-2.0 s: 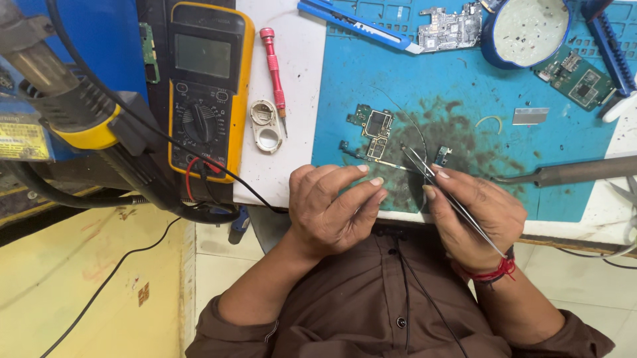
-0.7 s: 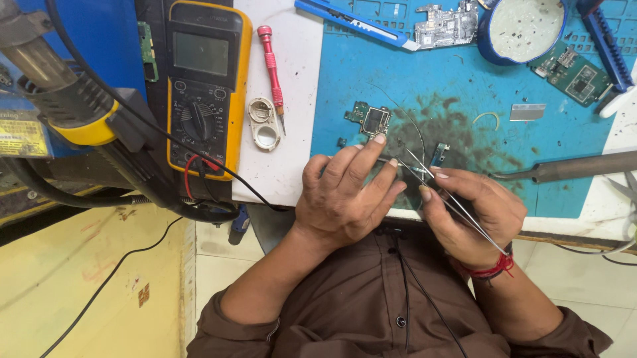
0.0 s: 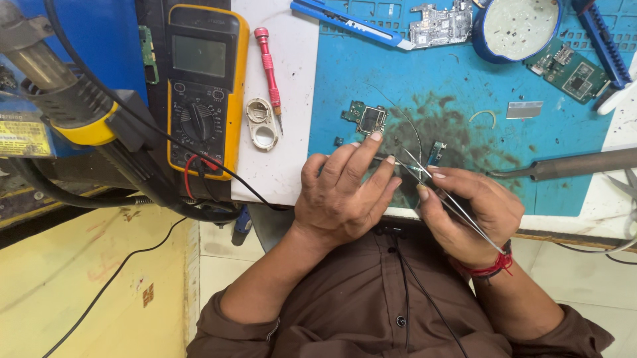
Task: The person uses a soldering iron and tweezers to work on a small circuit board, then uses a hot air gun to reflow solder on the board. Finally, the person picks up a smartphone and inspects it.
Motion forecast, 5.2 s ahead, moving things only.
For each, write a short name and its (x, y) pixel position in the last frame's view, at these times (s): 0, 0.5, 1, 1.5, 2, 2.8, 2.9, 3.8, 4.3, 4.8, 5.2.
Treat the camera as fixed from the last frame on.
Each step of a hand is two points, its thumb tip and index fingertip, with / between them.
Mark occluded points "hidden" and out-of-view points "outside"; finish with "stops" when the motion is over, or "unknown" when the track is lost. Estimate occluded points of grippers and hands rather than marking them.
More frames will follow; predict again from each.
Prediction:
black hot air gun with yellow collar: (87, 126) (87, 126) (87, 126) (87, 126) (87, 126) (87, 126) (87, 126) outside (265, 337) (305, 275) (327, 128)
left hand: (395, 179)/(388, 157) (395, 178)/(387, 160) (395, 177)/(385, 159) (395, 177)/(385, 159) (394, 178)/(383, 160) (133, 204)/(190, 177) (127, 203)/(179, 174) (65, 287)/(90, 205) outside (350, 247)/(316, 244) (256, 47)/(268, 89)
right hand: (424, 188)/(438, 178) (425, 185)/(439, 175) (425, 186)/(440, 179) (424, 187)/(439, 179) (422, 187)/(437, 176) (439, 192)/(449, 177) (436, 193)/(447, 179) (437, 196)/(452, 182) (437, 196)/(455, 184) (434, 193)/(446, 178) (438, 191)/(446, 181)

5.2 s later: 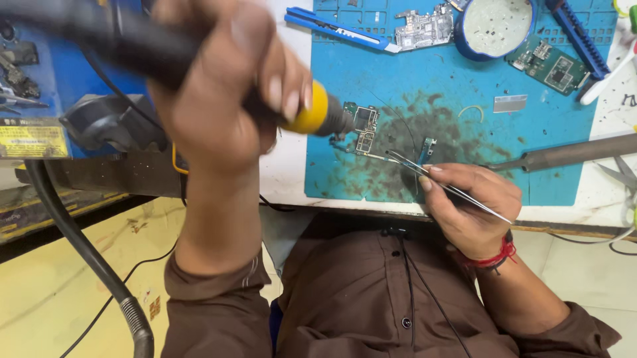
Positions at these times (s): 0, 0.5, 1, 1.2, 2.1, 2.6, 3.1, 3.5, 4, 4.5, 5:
metal tweezers: (450, 188) (451, 187) (450, 186) (453, 183) (452, 146) (451, 146) (449, 146) (448, 146) (449, 145) (472, 141) (450, 163)
black hot air gun with yellow collar: (307, 107) (300, 84) (303, 86) (307, 85) (308, 82) (312, 85) (314, 86) (315, 86) (317, 87) (328, 85) (331, 81)
left hand: (239, 37)/(254, 76) outside/(246, 34) outside/(261, 39) (254, 0)/(272, 43) (277, 4)/(291, 46) (276, 5)/(292, 46) (286, 14)/(303, 55) (283, 8)/(300, 61) (288, 11)/(305, 55) (305, 9)/(311, 48) (305, 9)/(304, 51)
right hand: (427, 178)/(434, 167) (429, 175)/(436, 167) (430, 176)/(437, 167) (433, 175)/(441, 164) (425, 144)/(432, 138) (424, 145)/(430, 134) (423, 146)/(428, 134) (422, 145)/(427, 133) (423, 146)/(428, 133) (446, 140)/(457, 120) (432, 159)/(437, 148)

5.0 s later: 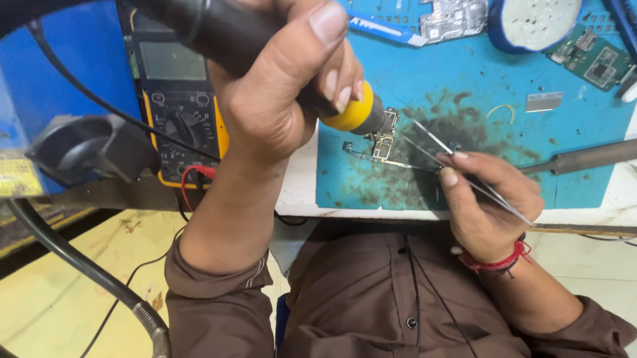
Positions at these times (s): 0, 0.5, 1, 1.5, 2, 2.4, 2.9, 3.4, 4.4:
black hot air gun with yellow collar: (351, 109) (400, 119) (389, 123) (382, 118) stops
left hand: (321, 19)/(318, 70) (464, 22)/(411, 77) (429, 36)/(386, 87) (418, 28)/(380, 89) (417, 25)/(393, 74) (416, 26)/(391, 77) (415, 29)/(393, 76) (419, 31)/(396, 83) (416, 32)/(398, 76)

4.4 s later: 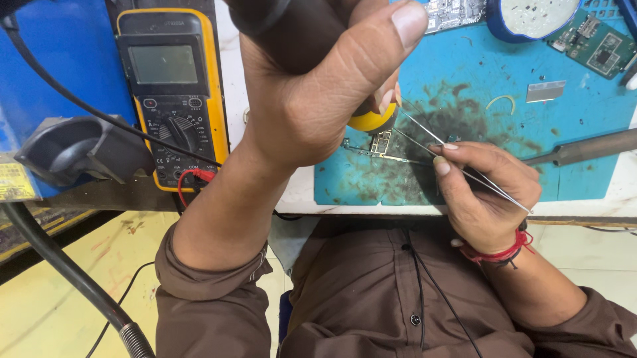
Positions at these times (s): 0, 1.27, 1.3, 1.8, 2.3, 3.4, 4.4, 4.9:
left hand: (405, 25)/(389, 72) (402, 32)/(391, 66) (403, 32)/(391, 65) (403, 30)/(393, 65) (401, 28)/(394, 64) (402, 30)/(396, 65) (398, 31)/(400, 60) (400, 33)/(402, 57)

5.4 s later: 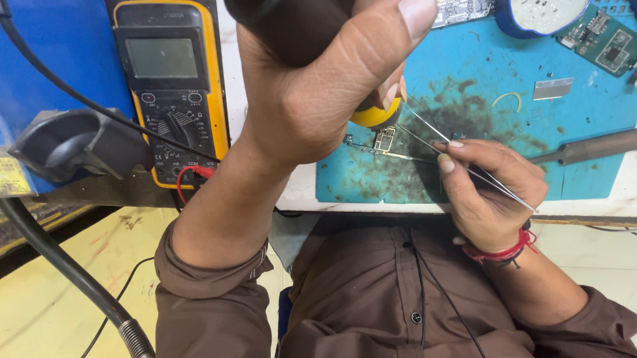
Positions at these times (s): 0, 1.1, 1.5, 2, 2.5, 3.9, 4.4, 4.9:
left hand: (412, 24)/(410, 54) (412, 26)/(414, 53) (409, 26)/(414, 51) (409, 29)/(418, 48) (409, 25)/(414, 50) (408, 28)/(417, 47) (406, 31)/(416, 45) (417, 34)/(424, 50)

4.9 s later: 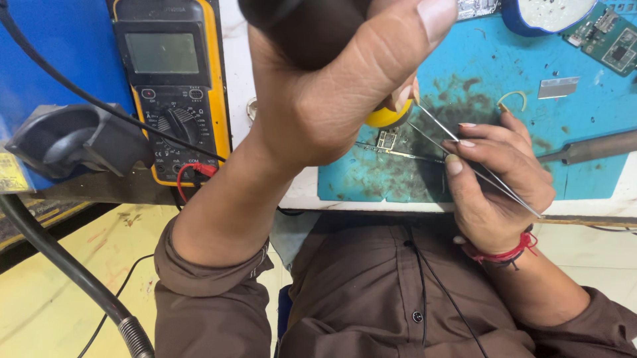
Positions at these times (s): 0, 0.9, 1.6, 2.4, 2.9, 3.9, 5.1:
metal tweezers: (477, 164) (503, 165) (497, 168) (490, 172) (485, 170) (491, 167) (438, 194)
black hot air gun with yellow collar: (386, 113) (305, 69) outside (45, 156) (63, 159) stops
left hand: (424, 28)/(431, 45) (83, 3)/outside outside (92, 236)/(153, 193) (283, 205)/(289, 199) (353, 154)/(350, 141) (353, 159)/(351, 144)
right hand: (456, 155)/(462, 146) (482, 162)/(499, 144) (480, 170)/(492, 155) (470, 174)/(484, 155) (465, 171)/(479, 152) (467, 163)/(479, 149) (430, 192)/(427, 188)

